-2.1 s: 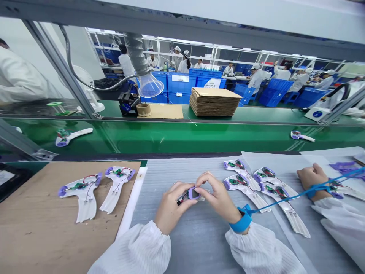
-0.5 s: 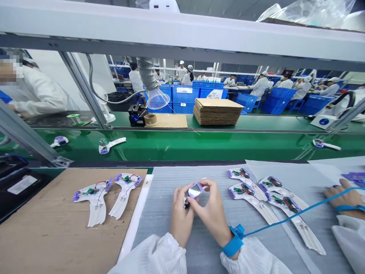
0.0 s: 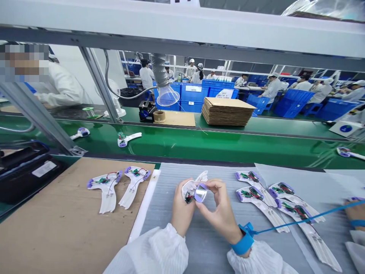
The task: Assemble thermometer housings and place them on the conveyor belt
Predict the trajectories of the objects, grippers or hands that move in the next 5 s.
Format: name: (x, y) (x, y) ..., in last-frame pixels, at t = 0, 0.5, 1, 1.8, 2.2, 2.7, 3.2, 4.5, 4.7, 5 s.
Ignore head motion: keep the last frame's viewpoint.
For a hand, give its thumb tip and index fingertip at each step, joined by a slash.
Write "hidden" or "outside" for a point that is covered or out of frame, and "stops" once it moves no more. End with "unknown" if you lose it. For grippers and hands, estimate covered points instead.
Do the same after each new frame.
white and purple thermometer housing: (194, 190) (196, 193) (197, 192) (212, 193) (211, 196) (227, 180) (296, 167) (336, 188) stops
white and purple thermometer housing: (127, 139) (127, 139) (127, 139) (127, 139) (127, 139) (127, 139) (175, 135) (207, 199) (206, 198) (204, 198)
left hand: (197, 196)/(192, 182) (204, 199)/(198, 184) (204, 199)/(198, 184) (206, 204)/(208, 199) (212, 207)/(210, 202) (224, 198)/(218, 197) (178, 138)/(170, 132) (205, 196)/(204, 190) stops
right hand: (200, 201)/(207, 187) (200, 201)/(203, 188) (198, 201)/(202, 188) (204, 198)/(203, 199) (210, 202)/(209, 205) (218, 197)/(214, 193) (302, 170)/(304, 179) (207, 195)/(200, 189) stops

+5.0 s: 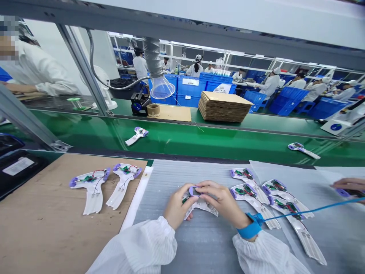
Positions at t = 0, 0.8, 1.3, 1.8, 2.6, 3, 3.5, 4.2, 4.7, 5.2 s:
white and purple thermometer housing: (197, 201) (196, 201) (200, 201) (187, 195) (186, 195) (192, 193) (197, 192) (213, 193) (283, 165) (308, 179)
white and purple thermometer housing: (138, 135) (138, 135) (138, 135) (138, 135) (138, 135) (138, 135) (138, 135) (138, 135) (209, 133) (215, 174)
left hand: (198, 196)/(198, 189) (197, 197)/(198, 190) (202, 201)/(203, 192) (194, 193)/(194, 188) (193, 194)/(190, 179) (197, 196)/(193, 181) (196, 194)/(194, 184) (212, 197)/(210, 196) (208, 142)/(206, 138) (213, 194)/(209, 188)
right hand: (202, 195)/(195, 191) (202, 194)/(197, 193) (203, 190)/(203, 192) (199, 195)/(197, 198) (193, 197)/(199, 186) (195, 196)/(200, 185) (192, 199)/(200, 178) (207, 202)/(202, 190) (282, 172)/(283, 169) (216, 171)/(215, 169)

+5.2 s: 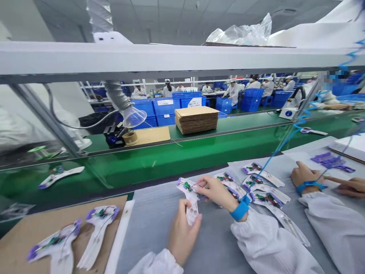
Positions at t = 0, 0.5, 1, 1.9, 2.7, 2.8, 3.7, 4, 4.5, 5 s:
white and purple thermometer housing: (190, 194) (177, 249) (168, 231) (166, 229) (169, 227) (167, 225) (166, 221) (171, 221) (175, 222) (180, 226)
left hand: (197, 215)/(192, 209) (181, 235)/(179, 227) (179, 222)/(179, 214) (178, 225)/(180, 213) (181, 225)/(183, 213) (179, 223)/(180, 211) (176, 224)/(170, 207) (179, 224)/(174, 208) (183, 227)/(178, 212) (184, 230)/(182, 220)
right hand: (196, 188)/(197, 185) (186, 221)/(179, 219) (182, 220)/(176, 212) (183, 222)/(176, 215) (185, 216)/(183, 220) (184, 218)/(182, 223) (175, 229)/(177, 214) (176, 231)/(177, 214) (175, 234)/(178, 204) (179, 236)/(178, 204)

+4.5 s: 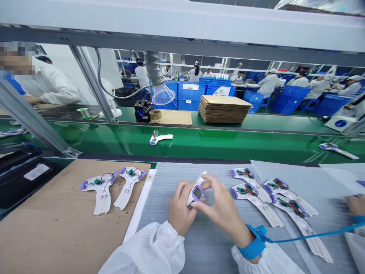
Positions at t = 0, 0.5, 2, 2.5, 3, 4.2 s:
white and purple thermometer housing: (196, 193) (198, 197) (298, 176) stops
white and purple thermometer housing: (159, 138) (159, 138) (190, 131) (202, 167) (203, 193) (193, 192)
left hand: (201, 198)/(198, 186) (202, 201)/(201, 193) (191, 131)/(184, 129) (196, 170)/(191, 153) (197, 187)/(196, 182) (198, 195)/(198, 189)
right hand: (194, 202)/(201, 179) (197, 204)/(201, 178) (296, 178)/(303, 176) (244, 165)/(248, 154) (199, 191)/(197, 184) (202, 195)/(198, 191)

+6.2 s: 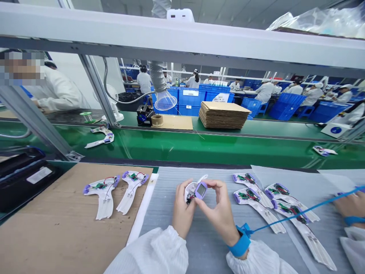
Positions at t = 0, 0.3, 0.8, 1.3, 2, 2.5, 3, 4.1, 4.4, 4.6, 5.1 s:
white and purple thermometer housing: (195, 190) (193, 192) (194, 191) (194, 191) (206, 198) (251, 192) (298, 186) stops
white and purple thermometer housing: (104, 140) (104, 140) (104, 140) (104, 140) (104, 140) (143, 135) (181, 143) (199, 195) (199, 192) (199, 192) (197, 194)
left hand: (196, 196)/(193, 182) (196, 199)/(194, 185) (199, 198)/(195, 185) (200, 198)/(195, 186) (209, 206)/(210, 197) (148, 141)/(146, 137) (182, 159)/(177, 155) (201, 196)/(198, 190) stops
right hand: (199, 197)/(207, 185) (198, 202)/(202, 186) (197, 201)/(203, 179) (196, 200)/(205, 176) (209, 202)/(206, 191) unknown

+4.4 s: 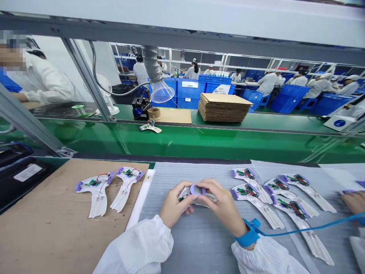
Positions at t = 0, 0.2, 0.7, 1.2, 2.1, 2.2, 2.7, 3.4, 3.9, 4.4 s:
white and purple thermometer housing: (193, 196) (194, 195) (192, 196) (197, 199) (190, 192) (190, 191) (194, 191) (219, 182) (292, 172) (292, 172)
white and purple thermometer housing: (151, 127) (151, 127) (151, 127) (151, 127) (151, 127) (151, 127) (151, 127) (151, 127) (197, 125) (204, 136)
left hand: (196, 195)/(195, 188) (196, 195)/(196, 190) (197, 196)/(196, 190) (202, 203)/(202, 193) (195, 198)/(188, 181) (196, 198)/(190, 183) (201, 202)/(195, 186) (220, 197)/(219, 175) (194, 124)/(191, 121) (203, 141)/(203, 143)
right hand: (200, 195)/(196, 187) (201, 195)/(197, 190) (202, 196)/(199, 193) (205, 190)/(204, 194) (194, 198)/(203, 188) (193, 200)/(201, 188) (193, 201)/(200, 191) (233, 185)/(227, 174) unknown

